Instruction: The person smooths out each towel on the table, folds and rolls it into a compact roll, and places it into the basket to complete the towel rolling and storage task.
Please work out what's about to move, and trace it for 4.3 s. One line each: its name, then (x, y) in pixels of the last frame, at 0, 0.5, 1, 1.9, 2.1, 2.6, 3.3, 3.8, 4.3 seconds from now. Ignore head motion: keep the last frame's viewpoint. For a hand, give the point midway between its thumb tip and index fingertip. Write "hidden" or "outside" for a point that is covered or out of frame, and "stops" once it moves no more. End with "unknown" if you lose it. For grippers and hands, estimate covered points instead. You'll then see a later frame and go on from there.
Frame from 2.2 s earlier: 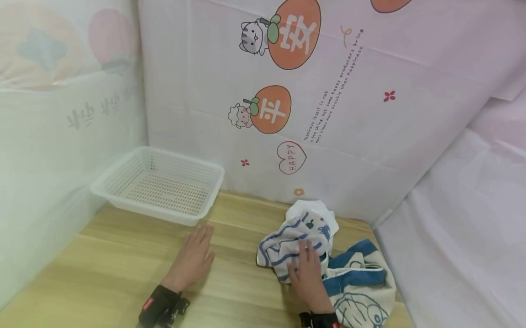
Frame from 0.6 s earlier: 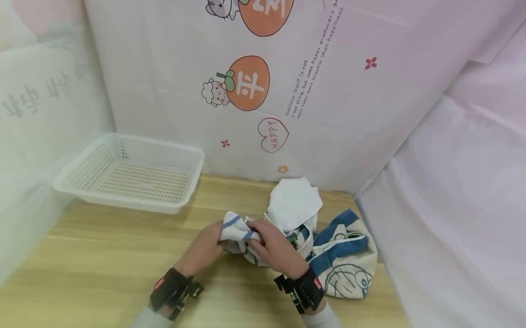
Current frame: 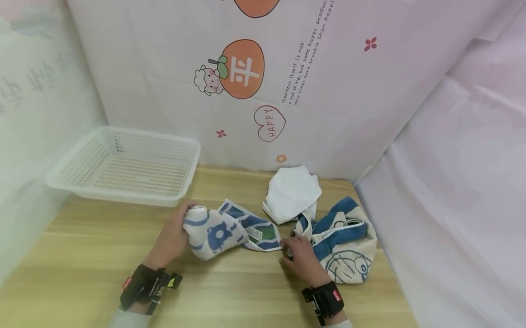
blue wavy-striped towel: (228, 230) (225, 229) (241, 238) (245, 246) (248, 247) (272, 221) (333, 204) (307, 204) (306, 159)
left hand: (201, 214) (212, 206) (248, 203) (245, 213) (242, 223) (212, 193) (312, 175) (281, 180) (247, 128)
right hand: (285, 250) (256, 249) (265, 214) (257, 226) (273, 226) (335, 196) (352, 158) (351, 170) (366, 153)

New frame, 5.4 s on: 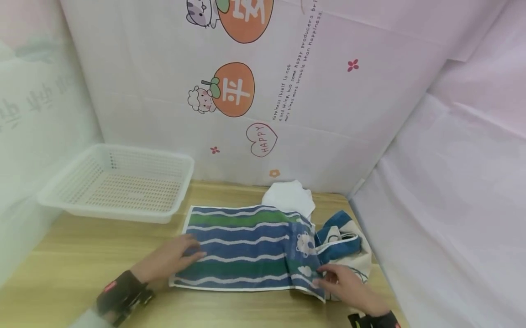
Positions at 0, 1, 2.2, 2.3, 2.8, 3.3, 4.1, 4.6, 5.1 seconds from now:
blue wavy-striped towel: (248, 249) (245, 247) (245, 246) (245, 247) (248, 248) (246, 251) (244, 261) (242, 257) (243, 254)
teal and cream cartoon towel: (344, 244) hidden (318, 224) stops
left hand: (209, 253) (207, 224) (206, 209) (208, 206) (210, 209) (210, 218) (185, 253) (178, 268) (178, 263)

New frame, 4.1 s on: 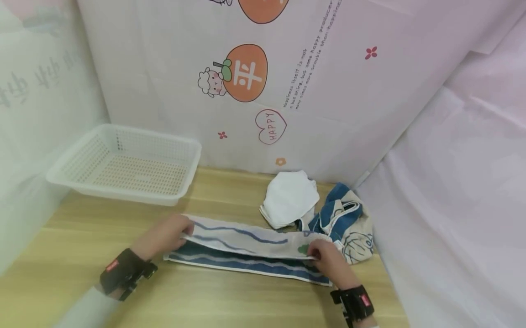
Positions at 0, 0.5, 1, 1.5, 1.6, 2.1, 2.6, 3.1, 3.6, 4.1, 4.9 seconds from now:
blue wavy-striped towel: (251, 248) (249, 244) (250, 241) (252, 246) (253, 247) (254, 234) (252, 231) (255, 230) (248, 229) (225, 224) (224, 224)
left hand: (193, 238) (186, 253) (186, 248) (205, 229) (206, 229) (204, 228) (205, 223) (218, 219) (251, 207) (239, 222) (210, 210)
right hand: (316, 258) (307, 268) (315, 271) (318, 244) (321, 242) (324, 213) (327, 222) (326, 224) (287, 196) (229, 219) (249, 222)

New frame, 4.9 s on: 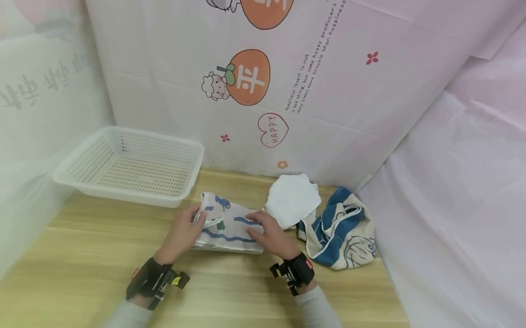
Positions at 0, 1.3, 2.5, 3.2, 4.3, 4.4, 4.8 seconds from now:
blue wavy-striped towel: (227, 225) (221, 225) (227, 214) (227, 211) (230, 214) (230, 215) (232, 220)
left hand: (213, 211) (225, 239) (231, 249) (233, 233) (231, 231) (231, 232) (235, 235)
right hand: (251, 224) (243, 246) (234, 248) (242, 236) stops

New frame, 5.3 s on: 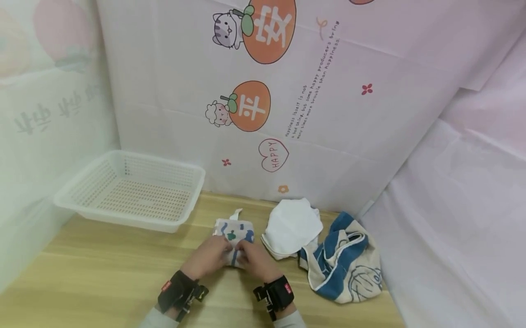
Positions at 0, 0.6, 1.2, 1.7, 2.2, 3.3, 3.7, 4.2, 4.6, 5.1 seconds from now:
blue wavy-striped towel: (233, 241) (231, 244) (236, 255) (237, 258) (239, 256) (235, 258) (221, 241) (175, 192) (162, 175) (174, 174)
left hand: (234, 256) (238, 253) (240, 261) (241, 250) (237, 261) (238, 262) (231, 243) (189, 199) (173, 184) (177, 186)
right hand: (242, 256) (242, 258) (242, 255) (242, 258) (244, 252) (240, 261) (231, 240) (210, 201) (188, 208) (184, 224)

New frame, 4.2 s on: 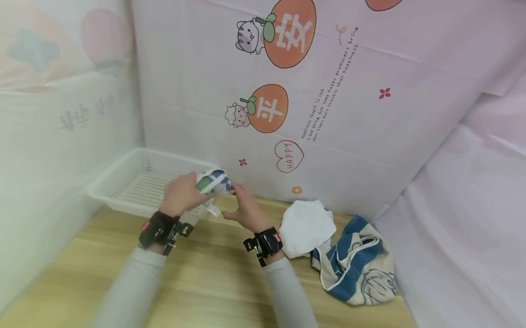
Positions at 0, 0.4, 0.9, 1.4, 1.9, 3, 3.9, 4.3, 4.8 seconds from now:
blue wavy-striped towel: (212, 183) (198, 169) (201, 170) (205, 181) (212, 192) stops
plain white towel: (307, 228) (307, 228) (307, 228) (307, 228) (307, 228) (305, 225) (278, 223) (263, 232) (267, 238)
left hand: (209, 195) (194, 180) (196, 183) (205, 195) (226, 170) (270, 231) (259, 201) (232, 193) (226, 203)
right hand: (228, 198) (207, 204) (203, 219) (203, 218) (233, 213) (290, 235) (286, 223) (289, 227) (301, 239)

